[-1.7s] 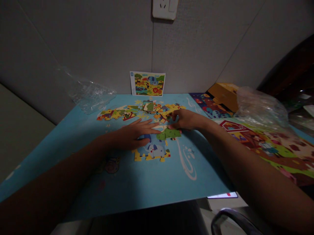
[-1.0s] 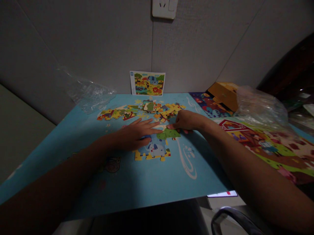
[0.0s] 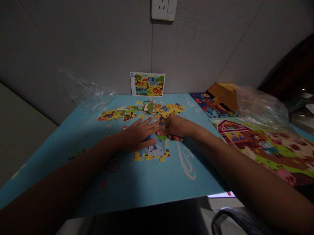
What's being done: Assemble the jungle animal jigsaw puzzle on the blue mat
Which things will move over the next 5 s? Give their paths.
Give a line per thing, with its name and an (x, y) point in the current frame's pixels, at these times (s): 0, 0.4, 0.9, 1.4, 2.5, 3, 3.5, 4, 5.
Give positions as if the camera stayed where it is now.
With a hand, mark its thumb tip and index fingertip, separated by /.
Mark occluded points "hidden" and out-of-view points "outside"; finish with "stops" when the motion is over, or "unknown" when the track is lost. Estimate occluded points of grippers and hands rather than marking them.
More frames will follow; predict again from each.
green and yellow puzzle piece: hidden hidden hidden hidden (132, 111) (132, 111) (149, 107) (161, 106) hidden
left hand: (153, 141)/(161, 128) (150, 139)/(159, 128) (122, 111)/(121, 104) (122, 114)/(124, 108) (130, 114)/(124, 101) (133, 115)/(129, 105) (140, 117)/(136, 95) (134, 117)/(129, 101) unknown
right hand: (155, 136)/(170, 138) (158, 128)/(169, 133) (149, 133)/(164, 136) (150, 133)/(164, 135) (168, 107)/(168, 112) (166, 108)/(169, 112) (154, 110)/(151, 103) (158, 111)/(161, 105) (158, 111)/(160, 106)

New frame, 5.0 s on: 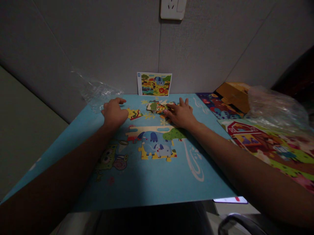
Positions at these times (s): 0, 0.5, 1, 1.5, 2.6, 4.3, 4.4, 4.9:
yellow puzzle piece with green patch: hidden hidden (123, 101) (154, 106) (154, 112) (167, 110) stops
right hand: (164, 111)/(166, 106) (170, 101)/(167, 103) (162, 110)/(157, 106) (160, 120)/(151, 112) (160, 115)/(158, 109) (182, 108)/(183, 103) stops

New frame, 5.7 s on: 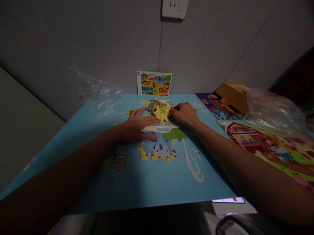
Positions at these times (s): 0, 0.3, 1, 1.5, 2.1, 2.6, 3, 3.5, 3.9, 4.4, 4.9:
yellow puzzle piece with green patch: (162, 112) (161, 111) (160, 108) (155, 110) hidden hidden hidden hidden hidden hidden hidden
orange and purple puzzle piece: hidden hidden hidden (174, 98) (158, 111) (153, 110) hidden hidden hidden hidden hidden
yellow puzzle piece with gray animal: hidden hidden hidden hidden (165, 103) (165, 102) (170, 100) (163, 102) (166, 100) (168, 105) hidden
left hand: (155, 139)/(159, 122) (154, 137)/(159, 120) (154, 134)/(157, 115) (152, 128)/(154, 112) (152, 129)/(156, 109) (150, 123)/(152, 106) (149, 123)/(150, 109) (151, 126)/(156, 110) (151, 125)/(153, 107) (150, 123)/(151, 106) (152, 128)/(159, 109)
right hand: (172, 110)/(173, 111) (170, 111)/(170, 114) (172, 106)/(171, 106) (183, 97)/(182, 96) (162, 108)/(164, 101) (168, 103)/(170, 98) (174, 101)/(176, 96) (167, 104)/(168, 103) (170, 102)/(173, 101) (174, 100)/(174, 103) (163, 107)/(162, 103)

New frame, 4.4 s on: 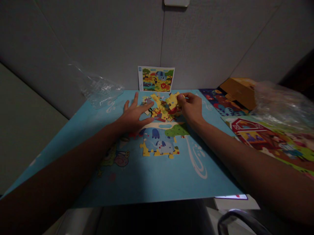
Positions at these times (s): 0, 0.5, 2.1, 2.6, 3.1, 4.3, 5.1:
red-edged tree trunk puzzle piece: hidden hidden (130, 111) (128, 113) (158, 128) (185, 146) (185, 147)
left hand: (152, 119)/(152, 102) (154, 124)/(161, 105) (135, 112)/(128, 109) (131, 118)/(125, 110) (154, 114)/(156, 111) (163, 154)/(175, 143) (162, 154)/(175, 146)
right hand: (176, 95)/(176, 99) (165, 103)/(164, 99) (172, 101)/(169, 102) (173, 101)/(170, 102) (159, 126)/(168, 128) (182, 144)/(195, 139) (181, 146)/(196, 140)

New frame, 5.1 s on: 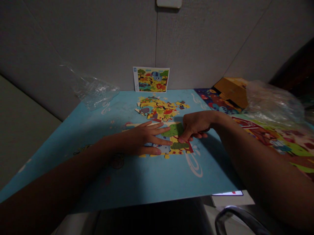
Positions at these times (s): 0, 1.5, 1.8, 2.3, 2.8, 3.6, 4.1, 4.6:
left hand: (159, 154)/(171, 146) (165, 154)/(177, 143) (164, 141)/(170, 142) (133, 99)/(136, 112) (132, 105)/(138, 104) (134, 109)/(147, 103) (150, 123)/(154, 115) (150, 123)/(156, 103)
right hand: (177, 146)/(191, 139) (175, 145)/(191, 140) (169, 142)/(188, 137) (175, 103)/(177, 113) (188, 102)/(184, 96) (162, 110)/(168, 109) (157, 117)/(165, 111) (163, 106)/(163, 100)

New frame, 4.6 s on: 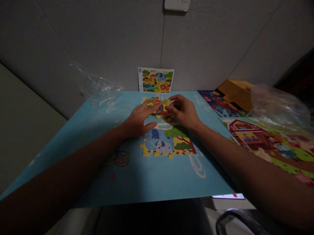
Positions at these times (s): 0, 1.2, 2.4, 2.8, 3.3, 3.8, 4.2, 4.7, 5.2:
left hand: (153, 123)/(160, 103) (149, 119)/(143, 105) (151, 116)/(159, 106) (152, 121)/(161, 107) (148, 116)/(152, 98) (148, 118)/(149, 101) (147, 115)/(144, 94) (153, 124)/(161, 102) (149, 121)/(159, 107)
right hand: (167, 107)/(167, 101) (172, 105)/(170, 105) (162, 107)/(161, 103) (161, 108)/(163, 106) (178, 104)/(173, 103) (185, 109)/(186, 104) (191, 105)/(192, 103) (172, 99)/(168, 103) (162, 111)/(161, 105)

